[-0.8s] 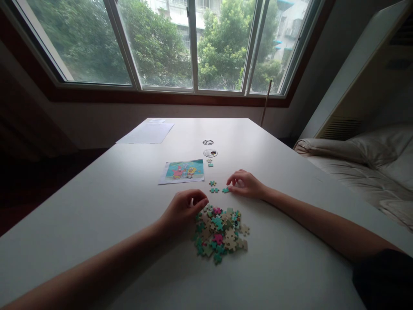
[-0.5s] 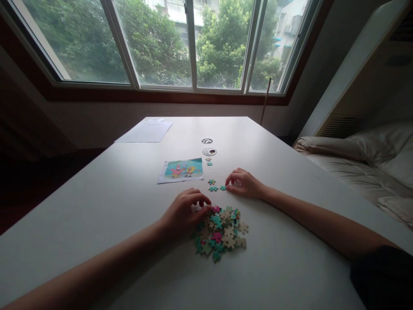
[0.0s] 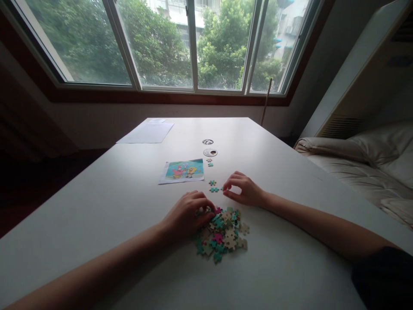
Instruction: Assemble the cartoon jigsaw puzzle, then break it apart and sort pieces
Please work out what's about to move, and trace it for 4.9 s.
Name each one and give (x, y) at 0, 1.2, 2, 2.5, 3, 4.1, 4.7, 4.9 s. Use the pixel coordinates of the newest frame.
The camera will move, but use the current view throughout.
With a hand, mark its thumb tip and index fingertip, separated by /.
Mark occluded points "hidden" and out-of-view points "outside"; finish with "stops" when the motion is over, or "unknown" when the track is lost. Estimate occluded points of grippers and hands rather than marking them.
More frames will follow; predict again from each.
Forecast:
magenta puzzle piece: (217, 210) (213, 200) (222, 179) (216, 197) stops
green patterned puzzle piece: hidden hidden hidden hidden hidden hidden (237, 211) (227, 217)
left hand: (212, 213)/(215, 212) (208, 200)/(205, 206) (205, 201)/(204, 205) (199, 201)/(210, 198) (197, 205)/(214, 197) (210, 225)/(220, 227) (205, 218)/(214, 219) (213, 219)/(218, 220)
right hand: (225, 194)/(225, 193) (221, 202)/(219, 199) (230, 182)/(229, 182) (223, 198)/(222, 197) (224, 196)/(221, 195) (235, 225)/(231, 225) (237, 220)/(235, 212) (232, 217)/(227, 219)

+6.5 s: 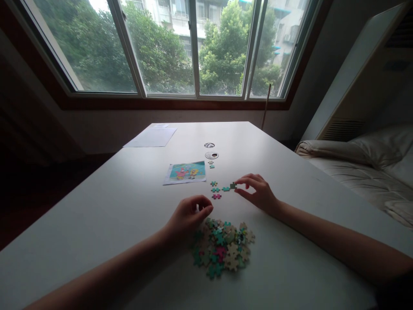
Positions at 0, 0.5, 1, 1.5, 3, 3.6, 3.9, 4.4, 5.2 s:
green patterned puzzle piece: (233, 185) (235, 183) (230, 174) (215, 160) stops
teal puzzle piece: hidden hidden hidden hidden (225, 223) (226, 215) (226, 217) (219, 213) (215, 202)
right hand: (237, 192)/(236, 185) (238, 188)/(238, 182) (234, 178)/(233, 174) (217, 161)/(218, 160) (232, 225)/(224, 219) (226, 214)/(222, 211) (229, 226)/(228, 214) (224, 213)/(222, 213) (221, 211)/(218, 197)

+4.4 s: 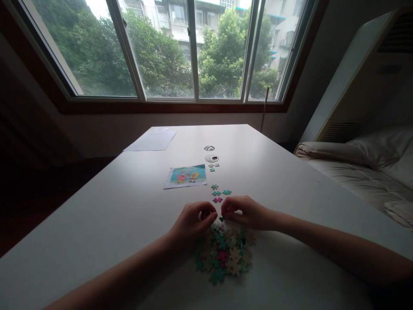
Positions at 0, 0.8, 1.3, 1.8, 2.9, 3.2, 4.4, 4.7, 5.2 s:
teal puzzle piece: (222, 218) (217, 206) (218, 207) (225, 192) (225, 173) (218, 168) stops
teal edge puzzle piece: hidden hidden hidden hidden hidden hidden hidden (245, 229) (239, 222)
right hand: (227, 218)/(224, 217) (223, 215)/(221, 202) (222, 215)/(223, 205) (229, 199)/(230, 193) (228, 175)/(228, 174) (221, 171)/(222, 169) (239, 220)/(233, 215) (251, 240)/(244, 232) (242, 225)/(242, 221)

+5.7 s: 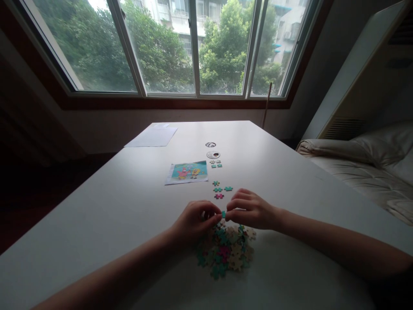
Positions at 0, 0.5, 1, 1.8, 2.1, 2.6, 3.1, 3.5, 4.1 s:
teal edge puzzle piece: (223, 214) (220, 205) (220, 208) (227, 175) (227, 164) stops
dark green puzzle piece: hidden hidden hidden (201, 221) (200, 220) (197, 215) (197, 213) (208, 200) (214, 197)
left hand: (221, 216)/(221, 220) (216, 208)/(215, 213) (216, 210)/(215, 215) (198, 216)/(203, 215) (200, 226)/(207, 224) (195, 219)/(200, 218) (195, 218)/(203, 212) (210, 202)/(210, 201) (213, 201)/(213, 198)
right hand: (230, 219)/(228, 219) (229, 209)/(228, 203) (229, 210)/(227, 207) (233, 179)/(233, 178) (231, 166)/(232, 166) (230, 165)/(230, 165) (232, 166)/(231, 167) (222, 201)/(221, 200) (217, 205)/(218, 204)

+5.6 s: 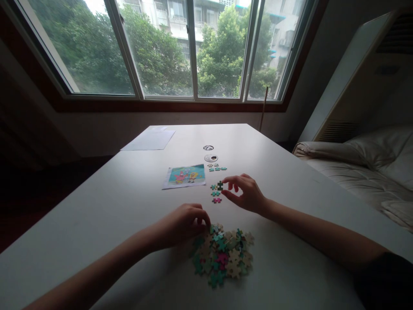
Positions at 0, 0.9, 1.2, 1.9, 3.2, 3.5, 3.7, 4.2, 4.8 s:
dark green puzzle piece: (220, 185) (212, 174) stops
green multicolored puzzle piece: (210, 229) (200, 222) (201, 220) (196, 223) (213, 195) (224, 174) (225, 175) (225, 169) (221, 164)
teal and pale puzzle piece: hidden hidden hidden hidden (219, 228) (219, 228) (219, 228) (217, 227) (209, 212)
left hand: (207, 228)/(210, 230) (193, 225)/(194, 224) (199, 226)/(202, 220) (193, 225)/(197, 223) (210, 213)/(211, 209) (213, 230)/(215, 225) (213, 231)/(216, 229) (211, 231)/(211, 231) (205, 216)/(206, 217)
right hand: (224, 193)/(224, 185) (214, 176)/(214, 174) (214, 176)/(214, 173) (224, 201)/(220, 198) (219, 200)/(217, 192) (228, 180)/(227, 173) (229, 181)/(227, 174) (229, 172)/(228, 167) (221, 165)/(222, 163)

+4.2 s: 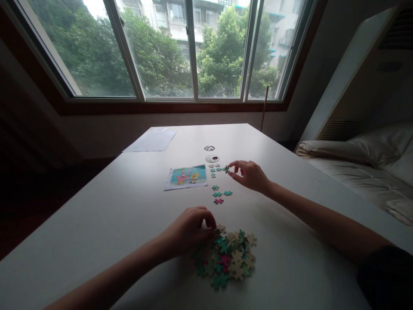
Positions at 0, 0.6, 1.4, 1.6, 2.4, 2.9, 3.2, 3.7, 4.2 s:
teal and pale puzzle piece: (219, 228) (210, 213) (212, 211) (214, 213) (216, 216) (229, 184) (230, 181) (229, 182) (224, 172)
left hand: (213, 232)/(213, 232) (207, 217)/(207, 218) (214, 215)/(212, 211) (215, 216)/(212, 213) (217, 218)/(214, 216) (215, 236)/(228, 232) (215, 236)/(227, 233) (216, 234)/(223, 234) (211, 223)/(217, 226)
right hand: (230, 173)/(229, 167) (222, 166)/(223, 164) (223, 216)/(220, 206) (221, 225)/(220, 211) (221, 224)/(219, 212) (231, 191)/(232, 183) (232, 188)/(232, 180) (232, 189)/(231, 181) (224, 174)/(224, 171)

